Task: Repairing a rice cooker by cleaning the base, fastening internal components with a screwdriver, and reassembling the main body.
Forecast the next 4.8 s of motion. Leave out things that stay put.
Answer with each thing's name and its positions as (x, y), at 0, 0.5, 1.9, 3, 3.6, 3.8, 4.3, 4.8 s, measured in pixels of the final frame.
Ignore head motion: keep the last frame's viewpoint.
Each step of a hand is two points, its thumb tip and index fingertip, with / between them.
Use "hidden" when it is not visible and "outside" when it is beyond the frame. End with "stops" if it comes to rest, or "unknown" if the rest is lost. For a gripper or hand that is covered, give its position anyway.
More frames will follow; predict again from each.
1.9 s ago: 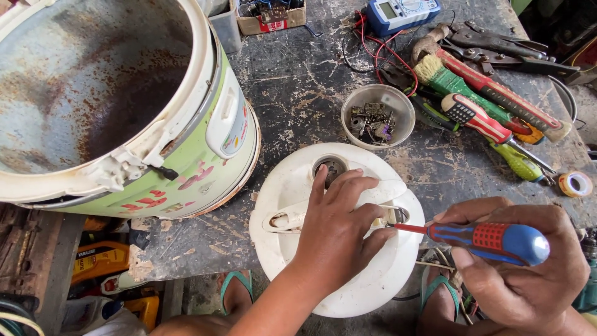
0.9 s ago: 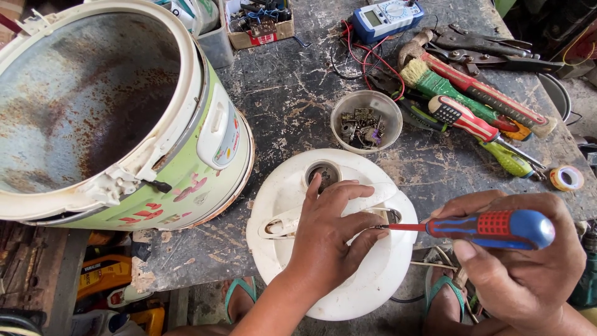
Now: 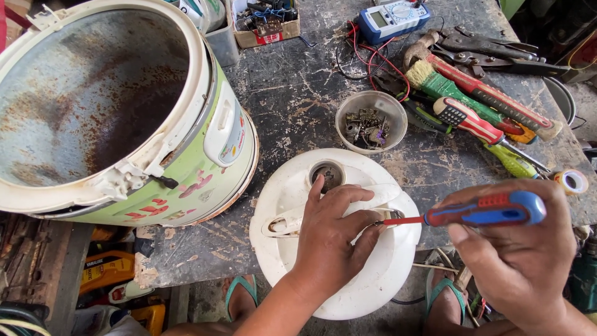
blue and red screwdriver: (468, 214) (455, 209) (425, 194) (406, 205) (403, 208) (400, 209) (405, 200) (406, 209)
left hand: (380, 224)/(379, 222) (370, 227)/(370, 201) (356, 226)/(356, 194) (357, 225)/(357, 195) (354, 221)/(354, 193) (355, 221)/(354, 193) (355, 219)/(353, 193) (355, 216)/(352, 191)
right hand: (455, 222)/(493, 198) (445, 218)/(453, 209) (406, 209)/(427, 174) (412, 216)/(416, 167) (400, 222)/(404, 184) (407, 224)/(400, 174) (408, 220)/(410, 166) (404, 221)/(412, 180)

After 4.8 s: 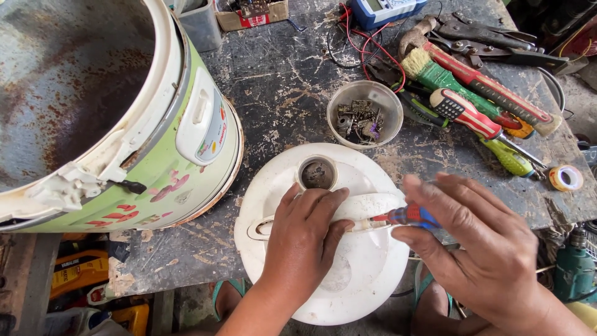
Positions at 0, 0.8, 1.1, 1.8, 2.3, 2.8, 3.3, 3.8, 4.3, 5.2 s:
blue and red screwdriver: (407, 217) (408, 208) (495, 195) (437, 171) (427, 183) stops
left hand: (348, 219)/(345, 192) (349, 220)/(344, 190) (348, 223)/(346, 194) (353, 234)/(349, 215) (349, 228)/(346, 213) (349, 229)/(350, 214) (345, 227)/(350, 214) (326, 228)/(330, 193) (320, 233)/(324, 195) (268, 248)/(263, 199)
right hand: (402, 227)/(412, 183) (397, 216)/(409, 184) (508, 182)/(539, 152) (440, 189)/(438, 175) (412, 226)/(396, 210) (420, 233)/(400, 199) (419, 235)/(392, 209) (430, 198)/(399, 166) (343, 182)/(325, 150) (304, 230)/(292, 206)

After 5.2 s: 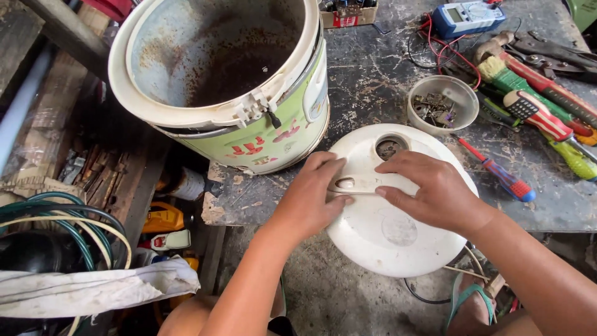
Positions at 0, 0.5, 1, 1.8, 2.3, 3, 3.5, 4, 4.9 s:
screwdriver with American flag handle: (548, 122) (548, 122) (548, 122) (548, 122) (548, 122) (548, 122) (548, 122) (561, 107) (512, 217)
left hand: (347, 201)/(346, 162) (350, 204)/(334, 188) (348, 205)/(332, 181) (348, 204)/(335, 177) (348, 200)/(346, 181) (397, 194)/(394, 191) (406, 208)/(419, 171) (429, 197)/(421, 184) (443, 197)/(429, 174)
right hand: (381, 190)/(374, 168) (375, 196)/(375, 170) (379, 186)/(374, 175) (369, 181)/(376, 186) (381, 198)/(384, 173) (408, 214)/(401, 165) (479, 157)/(481, 135) (558, 124)/(572, 110) (499, 224)/(509, 210)

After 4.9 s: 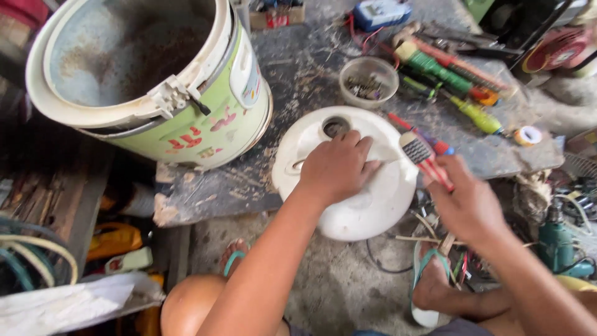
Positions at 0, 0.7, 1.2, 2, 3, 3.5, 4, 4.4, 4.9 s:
screwdriver with American flag handle: (435, 172) (410, 166) (404, 158) (386, 159) (347, 161) (338, 166) (326, 161) (324, 162) (340, 156)
left hand: (377, 164)/(365, 147) (365, 167)/(350, 152) (364, 171)/(352, 150) (333, 175)/(329, 149) (306, 179)/(301, 157) (289, 177)/(291, 168) (282, 190)/(288, 175) (280, 198)/(285, 176) (286, 193)/(282, 172)
right hand: (426, 179)/(433, 167) (407, 177)/(404, 161) (401, 175)/(398, 145) (388, 175)/(385, 140) (354, 178)/(349, 142) (346, 185)/(340, 148) (334, 177)/(330, 137) (331, 176)/(323, 136) (345, 174)/(338, 138)

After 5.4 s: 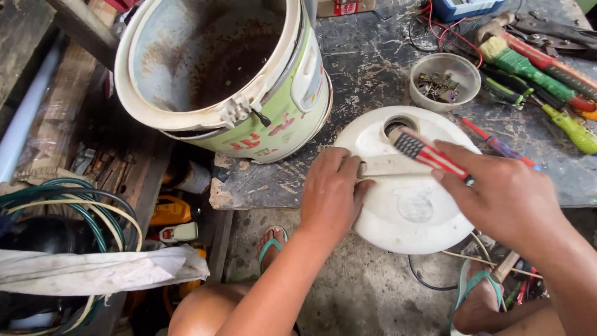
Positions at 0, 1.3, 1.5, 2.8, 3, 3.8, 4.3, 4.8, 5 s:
screwdriver with American flag handle: (438, 160) (565, 163) (495, 185) (536, 130) (503, 163) (522, 170) (592, 91) (553, 66) (555, 65)
left hand: (371, 180)/(359, 161) (427, 174)/(422, 150) (429, 173)/(421, 150) (449, 176)/(440, 156) (445, 177)/(430, 158) (431, 177)/(428, 151) (440, 176)/(424, 157) (409, 181)/(403, 154) (408, 179)/(403, 153)
right hand: (438, 173)/(435, 141) (550, 189)/(556, 169) (495, 203)/(505, 187) (537, 153)/(536, 139) (510, 181)/(502, 154) (524, 196)/(530, 171) (585, 111)/outside (560, 97)/(574, 70) (557, 95)/(581, 62)

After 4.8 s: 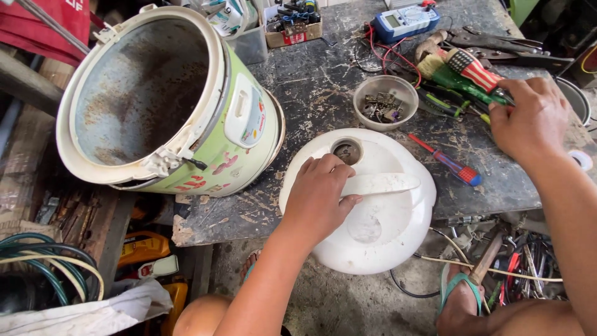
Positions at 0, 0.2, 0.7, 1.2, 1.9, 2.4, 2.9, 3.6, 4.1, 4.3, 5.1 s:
white round rice cooker lid: (357, 200) (356, 202) (355, 198) (353, 195) (351, 193) (354, 191) (352, 203) (363, 201) (358, 198) (357, 195) (370, 151)
clear plastic bowl of screws: (385, 103) (385, 103) (385, 103) (385, 103) (385, 103) (385, 103) (385, 103) (385, 103) (385, 103) (385, 103) (370, 66)
left hand: (360, 199)/(353, 173) (358, 197)/(351, 173) (306, 181)/(297, 153) (279, 177)/(271, 151) (293, 181)/(283, 170) (293, 179)/(289, 171) (289, 183)/(287, 180) (287, 189)/(268, 168) (135, 193)/(117, 177) (93, 176)/(52, 171) (193, 168)/(153, 152)
right hand: (495, 105)/(502, 80) (489, 104)/(504, 74) (363, 198)/(357, 173) (339, 189)/(333, 162) (348, 200)/(342, 167) (346, 209)/(339, 178) (344, 218)/(328, 195) (374, 194)/(345, 185) (364, 188)/(340, 171) (362, 185)/(341, 167) (374, 140)/(353, 126)

